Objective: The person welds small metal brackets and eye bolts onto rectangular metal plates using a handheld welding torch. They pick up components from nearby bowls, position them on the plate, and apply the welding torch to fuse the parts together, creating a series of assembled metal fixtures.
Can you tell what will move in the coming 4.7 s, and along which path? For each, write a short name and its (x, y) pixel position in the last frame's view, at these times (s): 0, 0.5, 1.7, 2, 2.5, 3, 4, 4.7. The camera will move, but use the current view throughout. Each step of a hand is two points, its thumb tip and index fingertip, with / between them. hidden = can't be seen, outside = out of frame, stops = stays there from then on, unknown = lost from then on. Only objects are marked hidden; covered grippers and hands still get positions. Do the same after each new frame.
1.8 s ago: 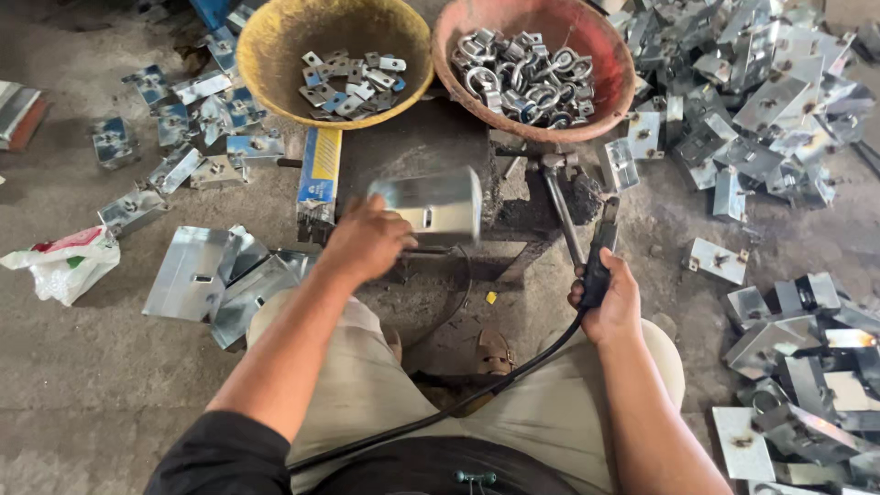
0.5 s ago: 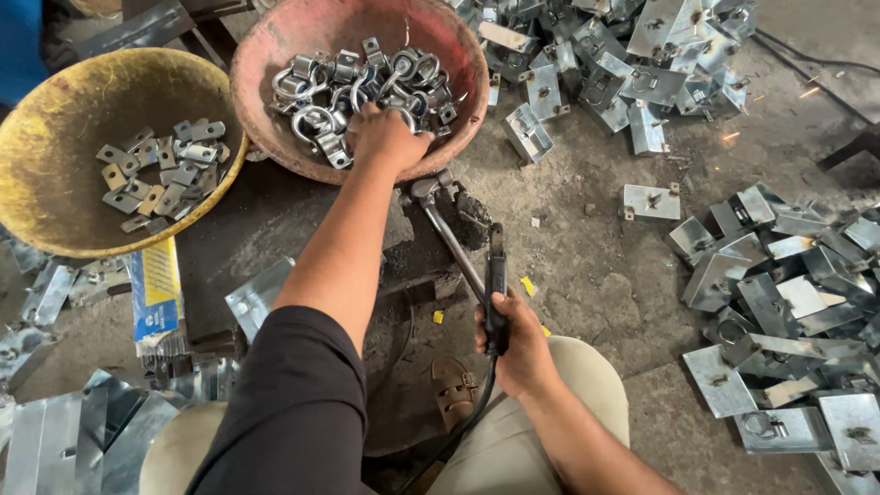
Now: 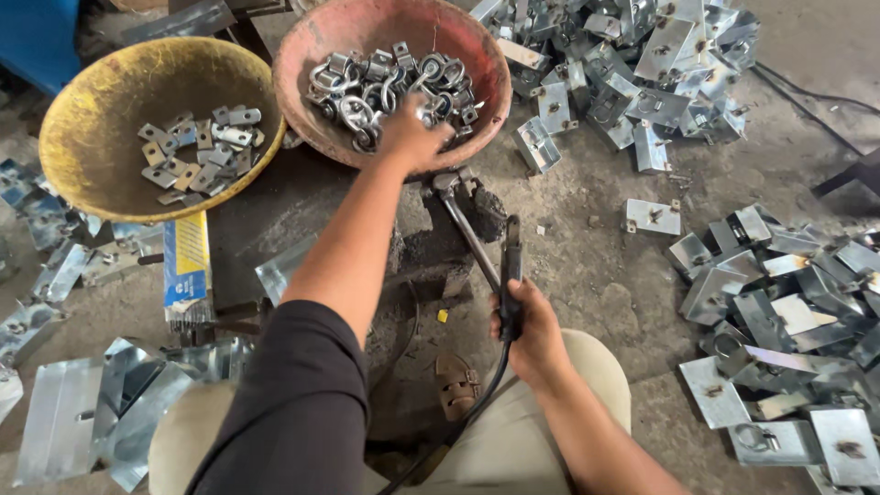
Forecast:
slotted rectangular metal plate: (285, 271) (285, 271) (285, 271) (285, 271) (285, 271) (285, 271) (335, 317) (332, 229)
black welding torch: (512, 282) (606, 293) hidden hidden hidden hidden hidden hidden
metal ring eye bolt: hidden (323, 213) (310, 284) (310, 287) (309, 289) (323, 279) (323, 290) (327, 219)
steel hammer: (466, 228) (466, 228) (464, 219) (448, 223) (649, 426) (330, 335) (385, 289) (443, 241)
left hand: (441, 126)/(419, 99) (297, 182)/(303, 183) (298, 254)/(290, 249) (302, 260)/(300, 255) (302, 260)/(298, 251) (318, 258)/(311, 241) (305, 272)/(294, 268) (333, 229)/(321, 208)
right hand: (518, 285)/(509, 285) (632, 281)/(602, 281) (498, 256)/(503, 227) (487, 257)/(500, 249) (539, 307)/(549, 296) (439, 372)/(450, 360) (482, 293)/(493, 264) (500, 267)/(510, 236)

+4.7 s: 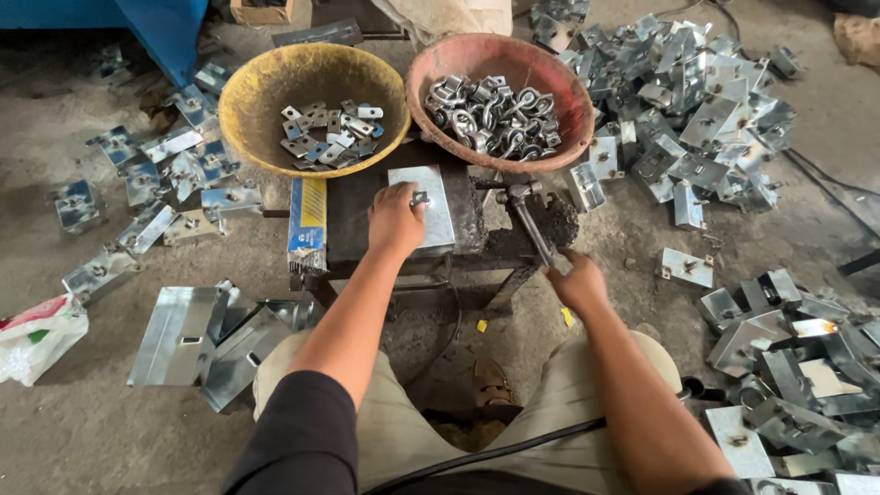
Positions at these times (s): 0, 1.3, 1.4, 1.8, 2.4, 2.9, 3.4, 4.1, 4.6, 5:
black welding torch: hidden (585, 206) (530, 221) (468, 233) (460, 235) (457, 235) (457, 236) (452, 240) (517, 199) (556, 244)
left hand: (423, 207)/(417, 188) (410, 198)/(410, 194) (409, 198)/(408, 194) (406, 200)/(407, 197) (406, 198)/(407, 198) (400, 200)/(392, 193) (404, 201)/(400, 191) (395, 204)/(388, 194) (400, 193)/(396, 187) (425, 219)/(374, 204)
right hand: (551, 271)/(563, 248) (616, 206)/(592, 204) (547, 210)/(537, 206) (454, 254)/(475, 229) (440, 261)/(468, 230) (439, 263)/(463, 224) (439, 264)/(462, 223) (435, 267)/(462, 229) (511, 218)/(517, 203) (569, 231)/(553, 236)

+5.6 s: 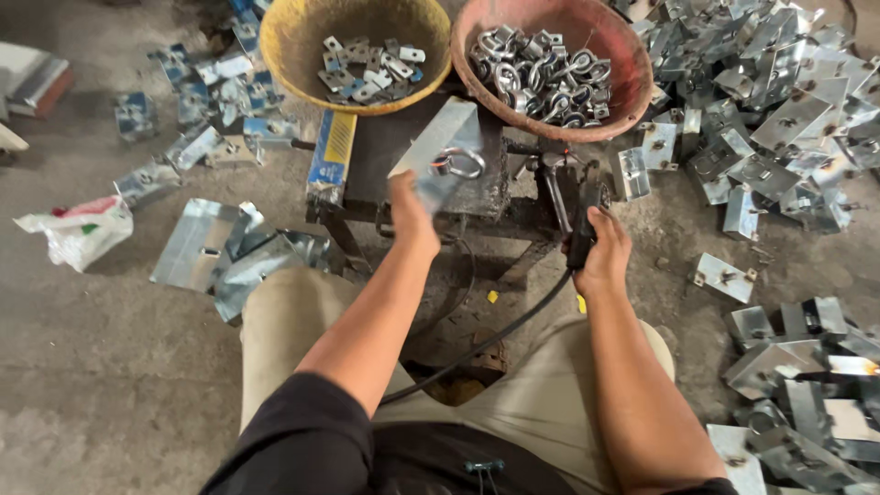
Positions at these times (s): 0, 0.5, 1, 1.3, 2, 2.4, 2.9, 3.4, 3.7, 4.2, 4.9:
slotted rectangular metal plate: (440, 154) (452, 152) (462, 141) (453, 173) (452, 172) (452, 169) (456, 165) (457, 165) (457, 165) (458, 163) (453, 170)
black welding torch: (584, 220) (578, 214) (577, 214) (560, 206) (491, 200) (490, 202) (488, 203) (490, 203) (490, 203) (494, 194) (470, 226)
left hand: (418, 173)/(423, 170) (408, 199)/(477, 201) (426, 176)/(419, 157) (405, 212)/(406, 136) (397, 213)/(397, 148) (394, 211)/(397, 148) (398, 208)/(403, 146) (401, 207)/(400, 143) (401, 207)/(400, 144) (399, 207)/(397, 146) (480, 355)/(472, 332)
right hand: (593, 210)/(586, 206) (584, 210)/(584, 200) (585, 211)/(582, 201) (558, 213)/(564, 202) (474, 226)/(503, 195) (472, 230)/(502, 197) (472, 228)/(499, 198) (473, 226)/(498, 202) (471, 227)/(498, 202) (487, 218)/(506, 194) (477, 255)/(484, 226)

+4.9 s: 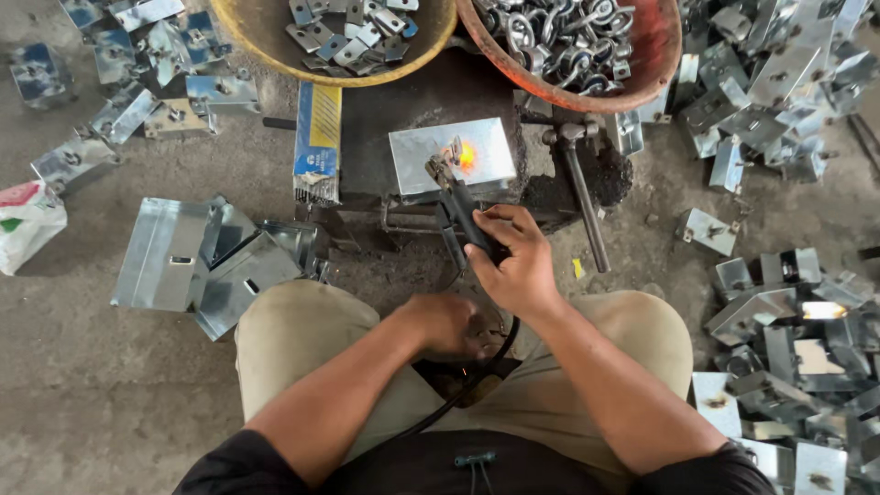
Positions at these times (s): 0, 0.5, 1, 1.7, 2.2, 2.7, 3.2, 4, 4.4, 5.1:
black welding torch: (463, 214) (458, 217) (458, 210) (462, 210) (464, 209) (539, 174) (618, 199) (610, 185) stops
left hand: (477, 348)/(462, 319) (467, 342)/(466, 315) (464, 334)/(467, 312) (467, 335)/(470, 307) (467, 333)/(473, 307) (467, 322)/(460, 300) (406, 132)/(403, 127) (333, 63)/(355, 43) (354, 25)/(352, 2) (317, 43)/(298, 16)
right hand: (473, 248)/(479, 214) (464, 245)/(471, 212) (465, 242)/(474, 210) (472, 240)/(478, 209) (475, 238)/(480, 207) (550, 208)/(552, 171) (654, 193)/(612, 188) (635, 189)/(606, 186) stops

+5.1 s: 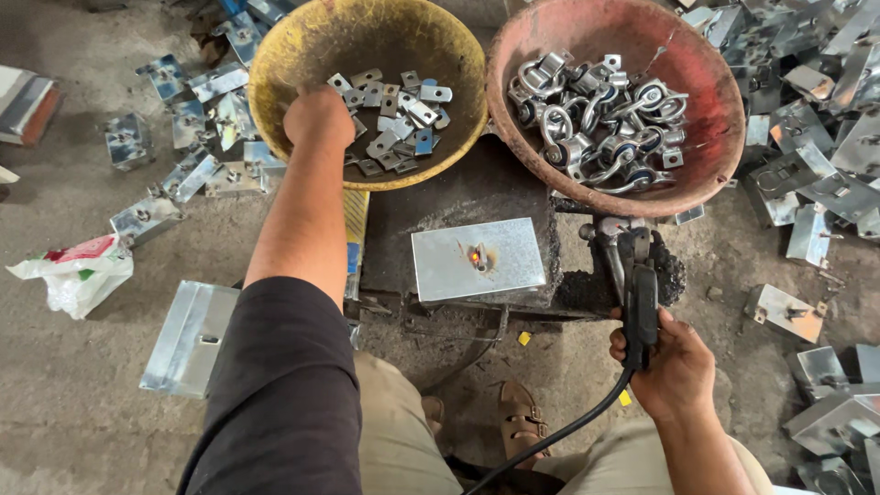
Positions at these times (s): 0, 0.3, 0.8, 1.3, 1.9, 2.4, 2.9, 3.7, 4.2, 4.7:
black welding torch: (638, 302) (636, 301) (638, 304) (630, 303) (583, 334) (541, 333) (479, 343) stops
left hand: (338, 121)/(321, 94) (319, 77)/(312, 70) (365, 114)/(382, 77) (388, 97)/(389, 88) (418, 284)/(421, 292) (410, 298)/(415, 299) (417, 293)/(422, 305) (419, 292)/(422, 307) (420, 293)/(426, 307) (424, 297)/(423, 293)
right hand: (668, 311)/(633, 302) (666, 312)/(631, 302) (669, 320)/(635, 304) (659, 315)/(623, 302) (615, 344)/(573, 310) (526, 389)/(552, 314) (460, 396)/(499, 332) (452, 394)/(489, 336) stops

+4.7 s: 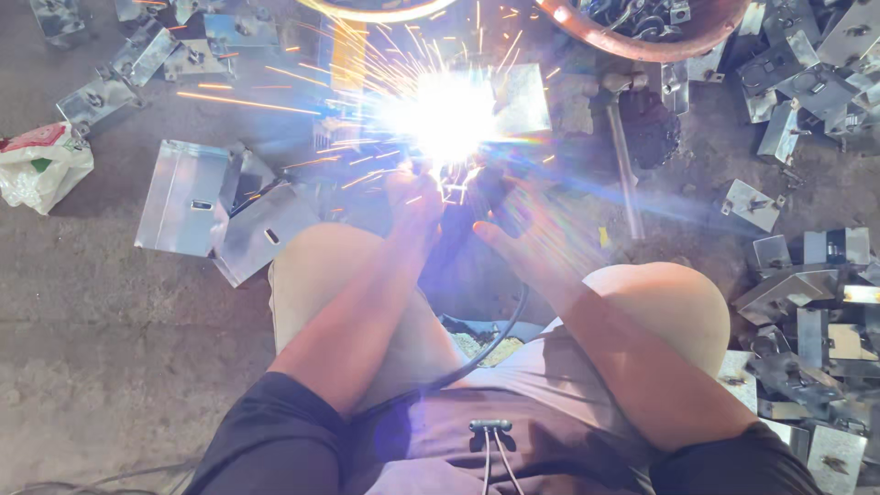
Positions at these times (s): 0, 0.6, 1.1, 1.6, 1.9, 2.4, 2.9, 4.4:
black welding torch: (491, 188) (490, 191) (546, 158) (618, 289) (633, 246) (640, 245) (636, 250) (604, 275)
small metal bracket with hole: hidden hidden (441, 138) (459, 135) stops
welding rod: hidden hidden hidden hidden hidden hidden (336, 175) (549, 290)
left hand: (437, 163)/(435, 162) (435, 150)/(435, 164) (434, 141)/(436, 157) (340, 121)/(334, 130) (326, 137)/(314, 143) (335, 130)/(325, 129) (344, 239)/(321, 236) (505, 317)/(514, 300)
right hand: (476, 231)/(501, 180) (466, 233)/(501, 175) (535, 193)/(555, 142) (581, 302)/(616, 250) (611, 258)/(646, 224) (609, 263)/(648, 225) (605, 269)/(644, 229) (584, 293)/(612, 251)

